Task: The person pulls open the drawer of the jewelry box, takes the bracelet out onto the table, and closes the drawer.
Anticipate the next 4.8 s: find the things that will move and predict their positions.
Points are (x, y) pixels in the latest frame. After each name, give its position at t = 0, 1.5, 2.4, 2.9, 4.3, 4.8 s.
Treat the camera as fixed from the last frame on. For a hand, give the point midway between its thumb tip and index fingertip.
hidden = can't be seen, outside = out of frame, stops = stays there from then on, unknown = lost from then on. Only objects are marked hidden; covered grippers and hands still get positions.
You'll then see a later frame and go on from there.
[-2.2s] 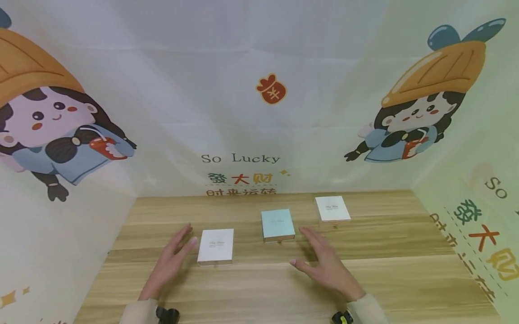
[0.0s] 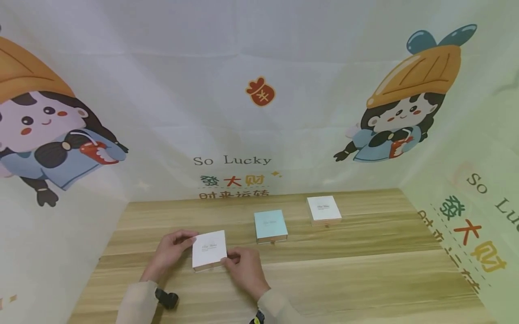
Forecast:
white jewelry box with sliding drawer: (209, 250) (207, 269) (209, 268) stops
left hand: (195, 231) (191, 272) (211, 254) (218, 258) stops
right hand: (220, 251) (221, 246) (224, 254) (222, 260) stops

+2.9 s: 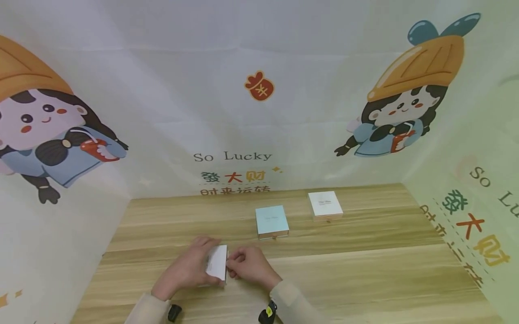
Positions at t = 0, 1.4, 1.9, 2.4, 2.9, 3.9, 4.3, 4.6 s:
right hand: (223, 256) (225, 258) (225, 258) (225, 258) (226, 258) (231, 258) (233, 257) (237, 257)

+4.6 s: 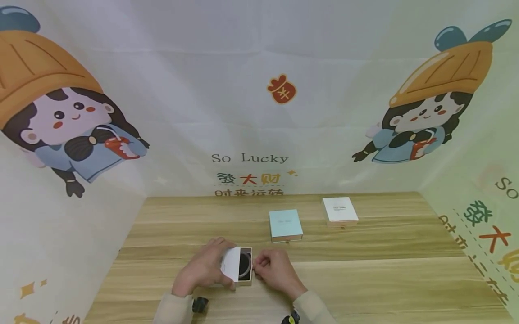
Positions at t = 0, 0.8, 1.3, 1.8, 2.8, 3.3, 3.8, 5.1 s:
right hand: (249, 259) (258, 259) (261, 259) (263, 259) (259, 253) (249, 257) (243, 260) (243, 261)

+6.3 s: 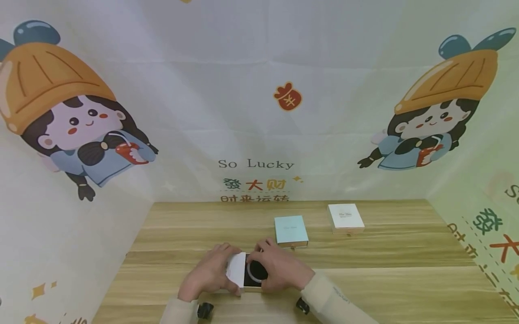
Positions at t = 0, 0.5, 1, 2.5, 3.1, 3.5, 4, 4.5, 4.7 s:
translucent bangle bracelet: (258, 269) (259, 254) (246, 236) (241, 239) stops
right hand: (249, 265) (249, 249) (236, 231) (230, 236) (231, 228) (238, 226) (254, 229) (270, 247) (270, 259)

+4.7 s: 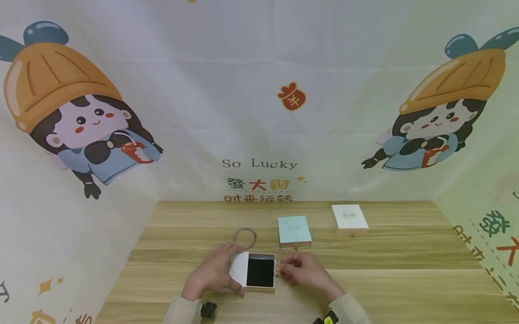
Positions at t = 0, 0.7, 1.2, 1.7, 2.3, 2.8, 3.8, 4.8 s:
left hand: (240, 261) (240, 262) (240, 263) (240, 263) (240, 263) (241, 263) (241, 261) (214, 264)
right hand: (273, 259) (269, 267) (270, 267) (268, 266) (261, 265) (251, 265) (244, 264) (239, 253)

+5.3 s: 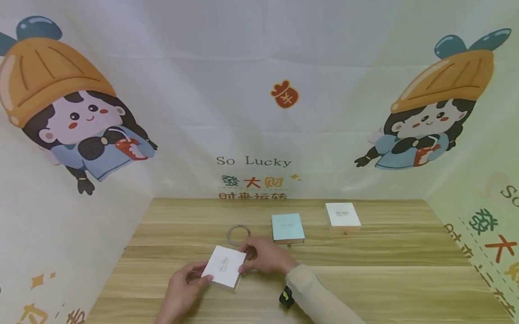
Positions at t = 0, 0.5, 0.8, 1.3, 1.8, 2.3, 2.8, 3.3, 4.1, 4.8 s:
left hand: (208, 262) (209, 255) (212, 252) (217, 249) (218, 248) (216, 247) (238, 225) (261, 210) (269, 215) (266, 221)
right hand: (235, 255) (241, 261) (243, 266) (242, 275) (241, 277) (249, 270) (267, 245) (286, 230) stops

